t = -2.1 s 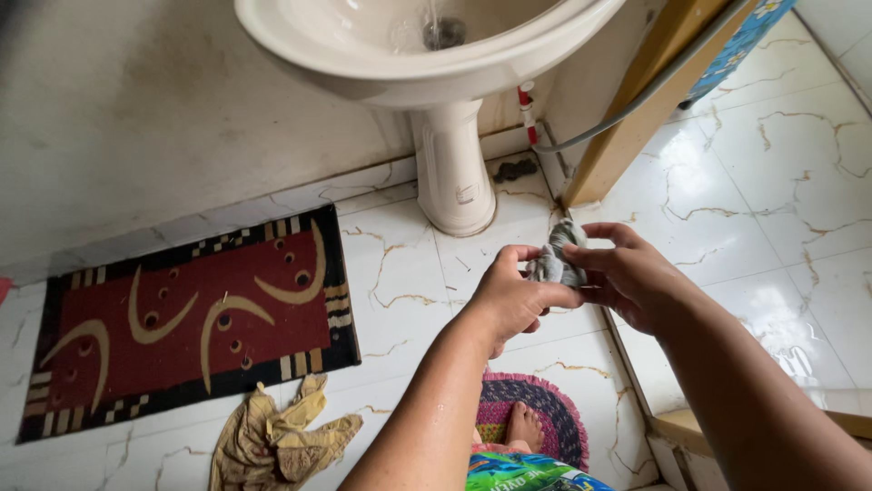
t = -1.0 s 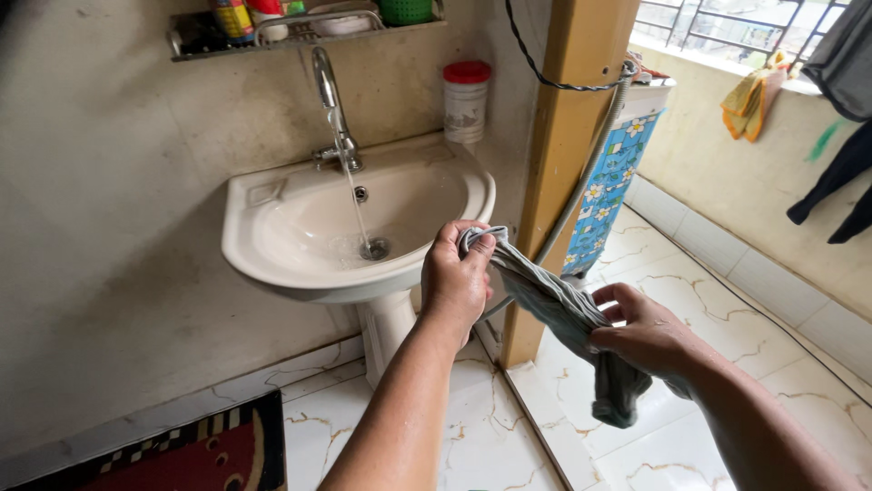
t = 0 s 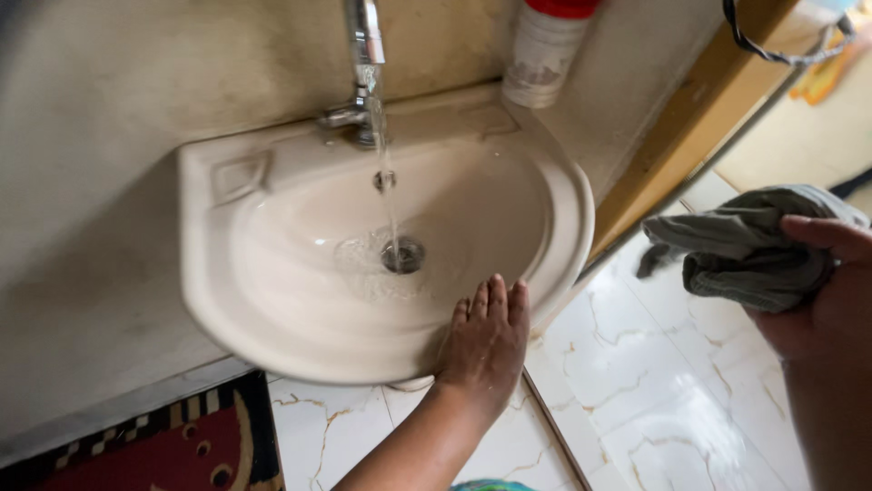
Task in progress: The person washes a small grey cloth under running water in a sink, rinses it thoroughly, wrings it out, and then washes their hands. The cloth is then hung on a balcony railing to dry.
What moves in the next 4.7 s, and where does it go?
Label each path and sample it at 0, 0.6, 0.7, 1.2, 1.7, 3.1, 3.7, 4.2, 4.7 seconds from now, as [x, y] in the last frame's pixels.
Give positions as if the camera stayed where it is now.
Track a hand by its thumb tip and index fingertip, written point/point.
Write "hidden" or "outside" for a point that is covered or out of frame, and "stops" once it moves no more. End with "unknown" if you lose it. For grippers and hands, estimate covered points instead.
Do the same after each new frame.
small grey cloth: [749, 248] [817, 312] [808, 312] [636, 230] [480, 175] [514, 178] [684, 173] outside outside
left hand: [514, 332]/[515, 276] [419, 217]/[436, 226] [405, 228]/[423, 227] [375, 200]/[377, 196] [435, 201]/[440, 207] [458, 162]/[454, 142] [740, 129]/[763, 89] outside outside
right hand: [797, 225]/[761, 211] outside/[856, 292] outside/[849, 290] [659, 228]/[637, 199] [504, 177]/[498, 136] [582, 138]/[584, 117] [738, 140]/[793, 67] outside outside

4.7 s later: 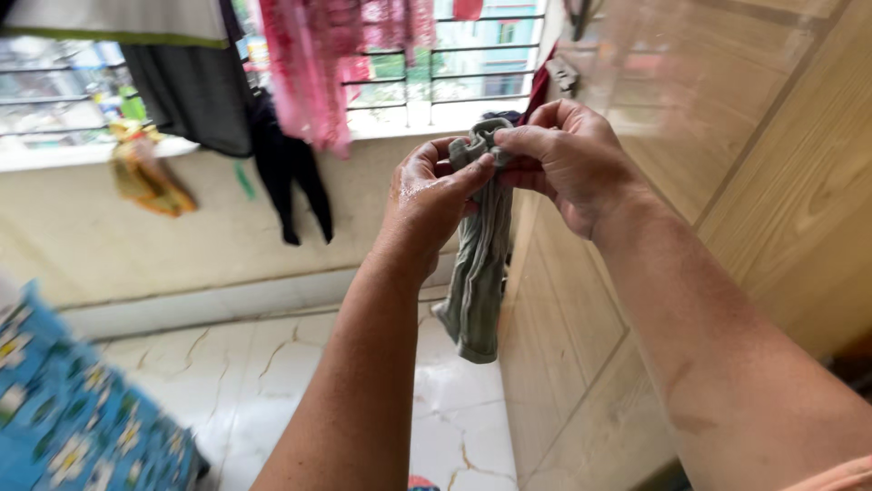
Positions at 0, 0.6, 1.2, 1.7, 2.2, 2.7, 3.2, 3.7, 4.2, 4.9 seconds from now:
small grey cloth: [480, 245] [526, 91] [564, 57] [531, 72] [563, 25] [563, 25] hidden hidden hidden hidden
left hand: [488, 158]/[473, 148] [545, 17]/[561, 1] outside outside [529, 84]/[543, 94] [380, 70]/[396, 76] outside outside outside unknown
right hand: [503, 135]/[526, 122] [572, 7]/outside outside outside [530, 60]/[531, 50] [416, 93]/[411, 87] outside outside outside unknown

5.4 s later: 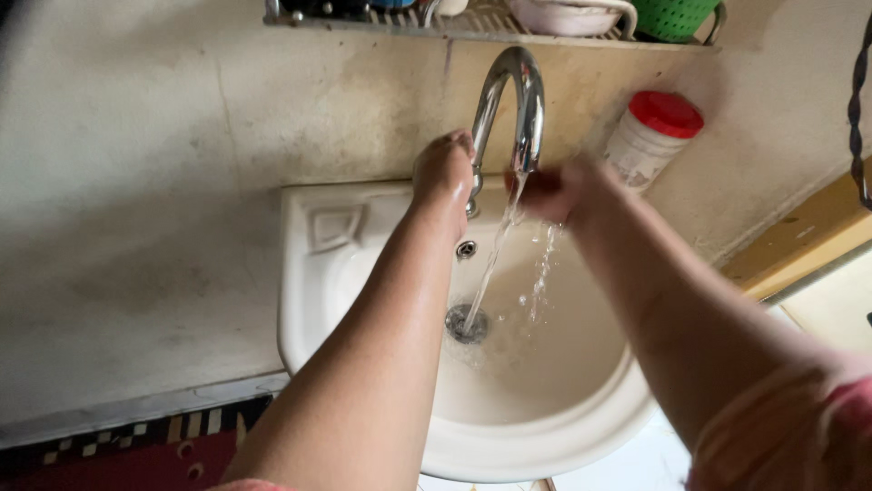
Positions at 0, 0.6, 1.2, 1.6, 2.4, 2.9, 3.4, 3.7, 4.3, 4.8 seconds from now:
left hand: [466, 145]/[473, 149] [435, 203]/[419, 179] [436, 182]/[442, 195] [418, 161]/[441, 171] [558, 127]/[558, 161] [502, 287]/[496, 292] [471, 250]/[480, 251] [442, 325]/[453, 299] [481, 323]/[489, 310] [496, 314]/[490, 286]
right hand: [549, 167]/[528, 161] [501, 240]/[495, 236] [495, 267]/[499, 273] [519, 254]/[519, 259] [590, 94]/[564, 115] [508, 273]/[490, 272] [523, 238]/[507, 229] [547, 316]/[534, 295] [528, 330]/[527, 312] [518, 317]/[521, 299]

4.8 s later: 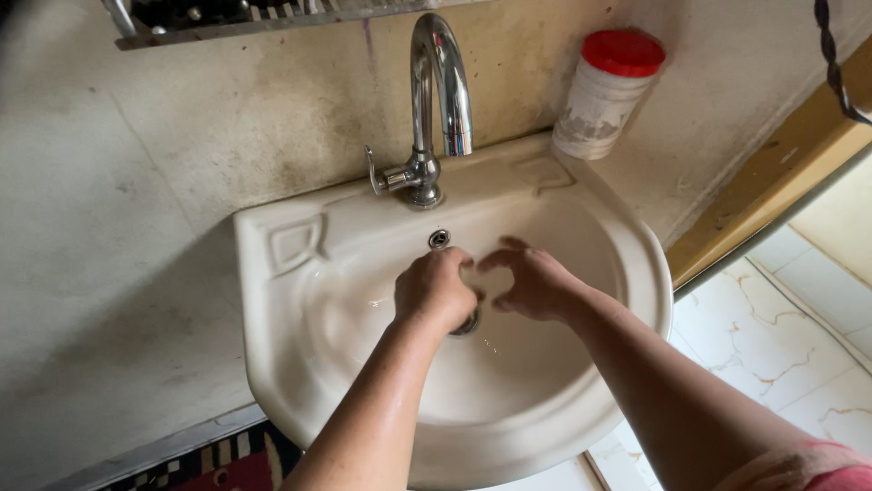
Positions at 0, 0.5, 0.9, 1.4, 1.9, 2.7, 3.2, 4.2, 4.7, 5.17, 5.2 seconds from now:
left hand: [474, 285]/[464, 257] [452, 261]/[442, 245] [418, 244]/[407, 229] [342, 218]/[337, 205] [416, 238]/[353, 188] [510, 309]/[496, 316] [462, 373]/[464, 360] [366, 242]/[372, 217] [388, 290]/[384, 200] [428, 271]/[437, 201] [427, 269]/[440, 204]
right hand: [501, 283]/[500, 263] [532, 193]/[560, 165] [508, 163]/[523, 165] [504, 181]/[490, 176] [443, 236]/[438, 201] [588, 305]/[610, 268] [553, 395]/[586, 351] [390, 271]/[417, 296] [459, 351]/[478, 350] [440, 394]/[460, 387] [441, 394]/[459, 387]

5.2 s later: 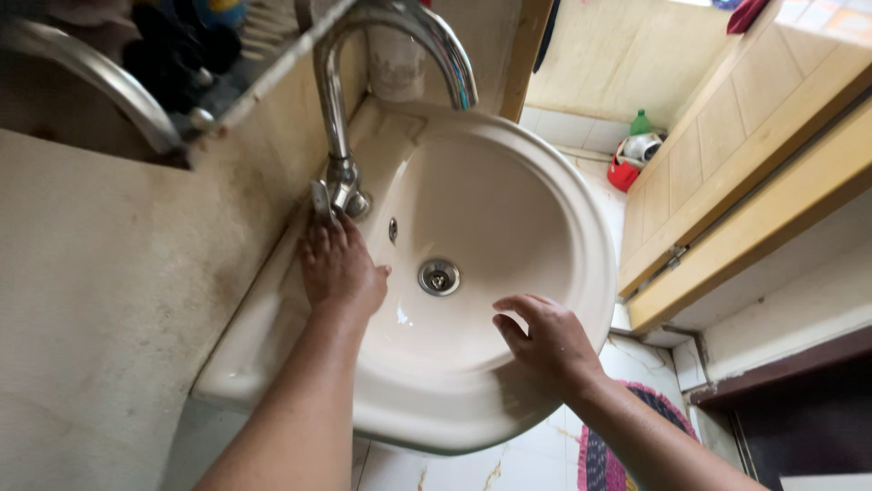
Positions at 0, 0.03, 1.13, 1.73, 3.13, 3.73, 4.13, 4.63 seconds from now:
left hand: [387, 267]/[342, 210] [384, 267]/[347, 210] [480, 334]/[464, 307] [471, 357]/[473, 361] [380, 268]/[368, 242] [346, 210]/[314, 180] [336, 195]/[317, 184] [355, 189]/[337, 182]
right hand: [497, 320]/[499, 305] [498, 319]/[499, 306] [496, 309]/[495, 307] [484, 318]/[484, 315] [493, 309]/[493, 305] [507, 322]/[506, 318] [504, 326]/[504, 332] [477, 340]/[481, 339]

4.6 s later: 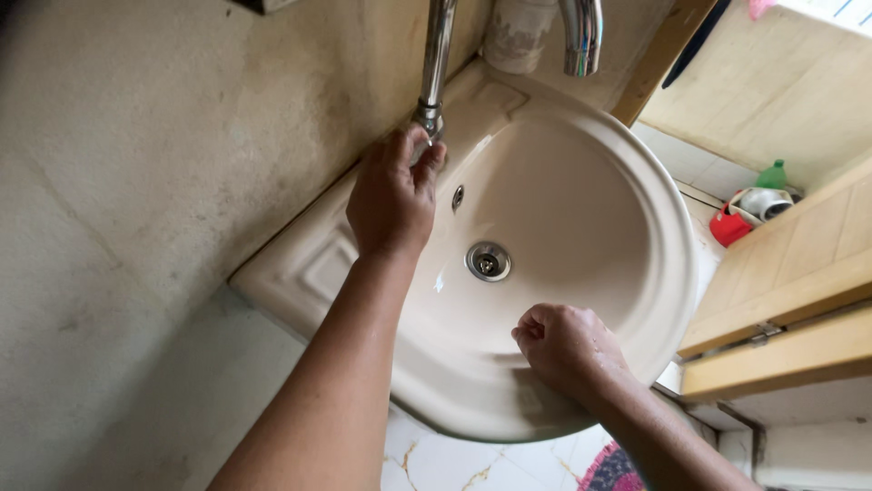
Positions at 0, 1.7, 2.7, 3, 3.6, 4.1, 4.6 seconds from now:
chrome tap lever: [416, 147] [384, 147] [404, 162] [399, 168] [404, 174] [408, 179] hidden
left hand: [435, 145]/[419, 135] [506, 24]/outside [440, 178]/[452, 169] [444, 181]/[452, 173] [416, 138]/[412, 122] [457, 46]/[450, 38] [438, 129]/[433, 119]

